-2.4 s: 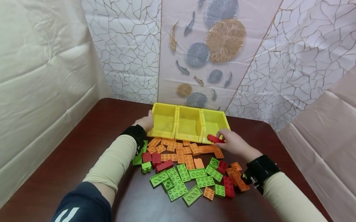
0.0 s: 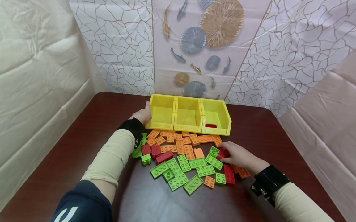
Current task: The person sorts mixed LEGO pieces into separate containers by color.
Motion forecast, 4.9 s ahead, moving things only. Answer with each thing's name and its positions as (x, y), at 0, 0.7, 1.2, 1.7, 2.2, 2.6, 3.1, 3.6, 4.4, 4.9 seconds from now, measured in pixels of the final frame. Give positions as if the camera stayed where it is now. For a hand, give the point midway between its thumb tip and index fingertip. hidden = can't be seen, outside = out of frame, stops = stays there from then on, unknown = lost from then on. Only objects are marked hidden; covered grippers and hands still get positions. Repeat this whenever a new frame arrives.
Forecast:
small red LEGO brick: (223, 154) (214, 121) (210, 123) stops
long red LEGO brick: (229, 175) (229, 175) (229, 175) (229, 175) (229, 177) (232, 169) (222, 125) (211, 113) (209, 124) (208, 122)
right hand: (222, 153) (216, 120) (212, 123) (214, 128) (226, 176) (229, 166) (223, 123) (213, 112) (211, 118) (211, 116)

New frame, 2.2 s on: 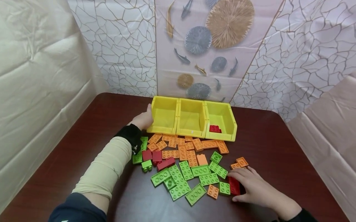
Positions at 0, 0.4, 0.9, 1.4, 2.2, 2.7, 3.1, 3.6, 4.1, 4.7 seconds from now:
long red LEGO brick: (234, 185) (237, 177) (227, 130) (216, 116) (213, 128) stops
long red LEGO brick: (166, 163) (166, 163) (166, 163) (166, 163) (166, 163) (166, 163) (166, 163) (166, 163) (165, 164) (181, 147)
right hand: (231, 186) (235, 175) (228, 128) (218, 116) (216, 122) (216, 120) (215, 122) (188, 144) (171, 162) (189, 144)

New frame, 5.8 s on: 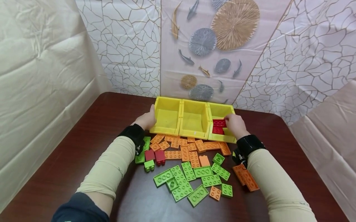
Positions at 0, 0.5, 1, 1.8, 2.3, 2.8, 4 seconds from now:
square red LEGO brick: (160, 157) (160, 157) (160, 157) (160, 157) (160, 156) (164, 154) (232, 128)
right hand: (228, 120) (226, 122) (225, 120) (186, 138) (162, 157) (168, 154) (235, 129)

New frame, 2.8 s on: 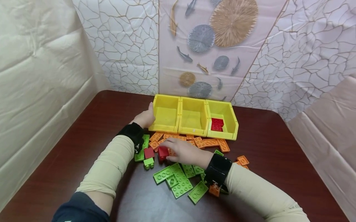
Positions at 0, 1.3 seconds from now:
square red LEGO brick: (164, 152) (230, 125)
right hand: (167, 152) (233, 126)

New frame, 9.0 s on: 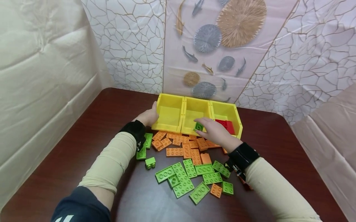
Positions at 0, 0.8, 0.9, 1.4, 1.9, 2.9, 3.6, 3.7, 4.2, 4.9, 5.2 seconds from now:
small square green LEGO piece: (199, 126) (191, 124) (190, 125) stops
flat green LEGO plate: (221, 169) (221, 169) (221, 169) (221, 169) (221, 169) (222, 167) (203, 128) (200, 124) (197, 126) (196, 128) (198, 128)
right hand: (198, 127) (190, 126) (189, 126) (192, 128) (231, 145) (223, 167) (205, 130) (202, 128) (201, 128) (201, 130) (204, 139)

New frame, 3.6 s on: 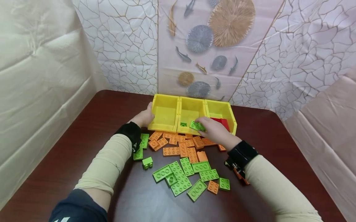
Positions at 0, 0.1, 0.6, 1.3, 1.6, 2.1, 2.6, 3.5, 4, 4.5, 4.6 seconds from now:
flat green LEGO plate: (201, 166) (201, 166) (201, 166) (201, 166) (201, 166) (199, 166) (199, 167) (200, 150) (196, 123) stops
right hand: (200, 128) (197, 126) (196, 126) (196, 129) (199, 138) (200, 166) (199, 169) (198, 152) (195, 126) stops

